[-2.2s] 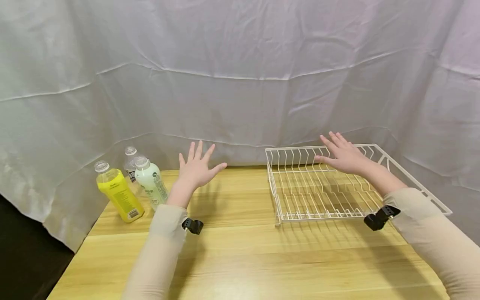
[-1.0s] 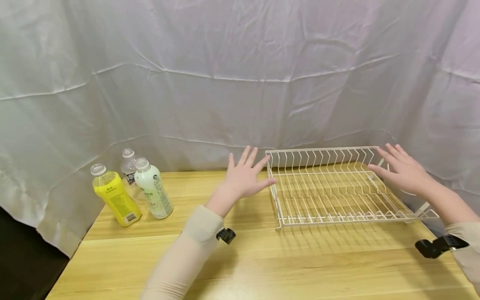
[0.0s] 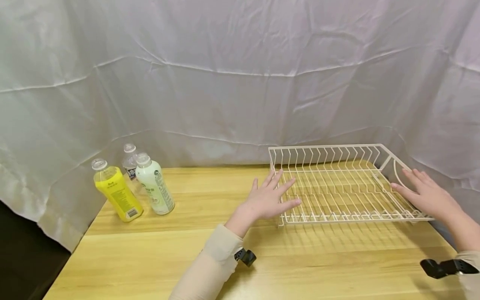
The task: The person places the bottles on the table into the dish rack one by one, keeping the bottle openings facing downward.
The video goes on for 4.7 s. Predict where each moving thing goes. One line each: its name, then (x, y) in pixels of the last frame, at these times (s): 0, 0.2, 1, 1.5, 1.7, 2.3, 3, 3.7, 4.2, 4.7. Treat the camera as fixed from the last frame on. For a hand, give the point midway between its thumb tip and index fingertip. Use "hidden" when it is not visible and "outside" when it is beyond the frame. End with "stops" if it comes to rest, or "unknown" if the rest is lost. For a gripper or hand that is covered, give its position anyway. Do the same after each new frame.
white wire dish rack: (343, 187) (342, 186) (323, 189) (307, 189) (300, 189) (278, 189) (266, 188) stops
left hand: (300, 188) (298, 187) (278, 190) (262, 192) (254, 192) (232, 192) (214, 189) (211, 188) (182, 180) (153, 198)
right hand: (400, 176) (399, 177) (382, 177) (366, 177) (358, 178) (335, 178) (318, 182) (322, 182) stops

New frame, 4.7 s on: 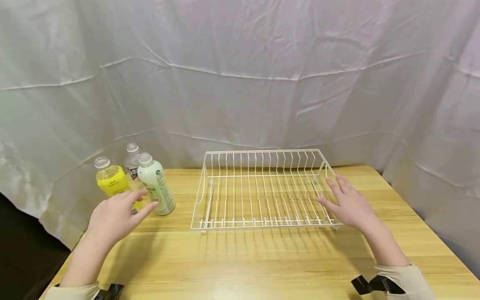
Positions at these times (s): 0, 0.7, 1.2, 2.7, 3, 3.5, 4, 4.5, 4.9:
pale green bottle: (156, 184) (156, 184) (155, 184) (165, 173) (172, 164) (190, 159) (210, 162) (229, 163) (244, 169)
left hand: (154, 198) (156, 204) (161, 201) (169, 187) (171, 183) (180, 176) (194, 174) (208, 172) (219, 175)

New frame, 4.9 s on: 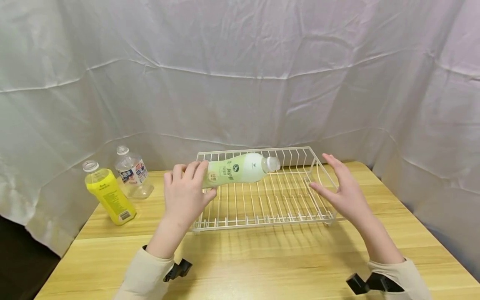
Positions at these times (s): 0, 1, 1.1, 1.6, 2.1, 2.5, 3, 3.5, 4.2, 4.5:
pale green bottle: (237, 169) (259, 194) (261, 195) (266, 195) (267, 187) (268, 183) (263, 187) (255, 183) (248, 147) (257, 141)
left hand: (213, 175) (232, 190) (233, 191) (238, 193) (232, 180) (224, 175) (225, 181) (223, 169) (237, 133) (249, 125)
right hand: (317, 169) (285, 196) (284, 198) (288, 198) (294, 193) (295, 190) (289, 194) (286, 194) (331, 164) (327, 171)

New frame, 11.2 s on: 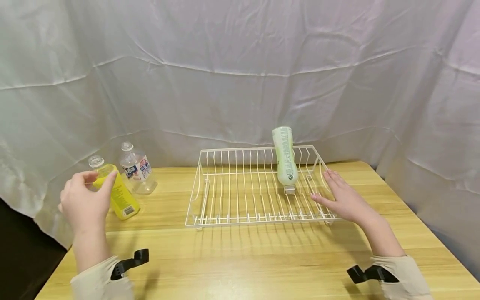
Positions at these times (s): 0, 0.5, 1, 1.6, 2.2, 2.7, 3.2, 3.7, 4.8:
yellow bottle: (116, 191) (116, 191) (116, 191) (113, 188) (115, 185) (124, 169) (140, 155) (168, 153) (231, 173)
left hand: (105, 172) (98, 187) (114, 197) (128, 205) (129, 202) (130, 186) (137, 172) (157, 167) (208, 178)

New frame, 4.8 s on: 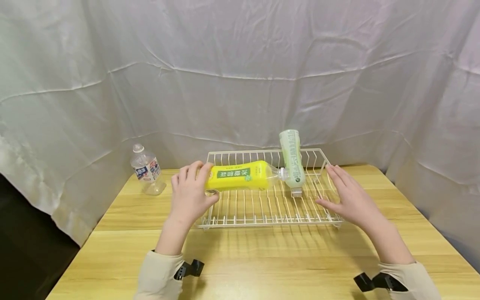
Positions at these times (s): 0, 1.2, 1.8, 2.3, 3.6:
yellow bottle: (240, 176) (270, 195) (273, 193) (272, 190) (262, 190)
left hand: (216, 180) (244, 191) (245, 187) (239, 184) (235, 188)
right hand: (322, 183) (299, 198) (300, 197) (302, 196) (298, 195)

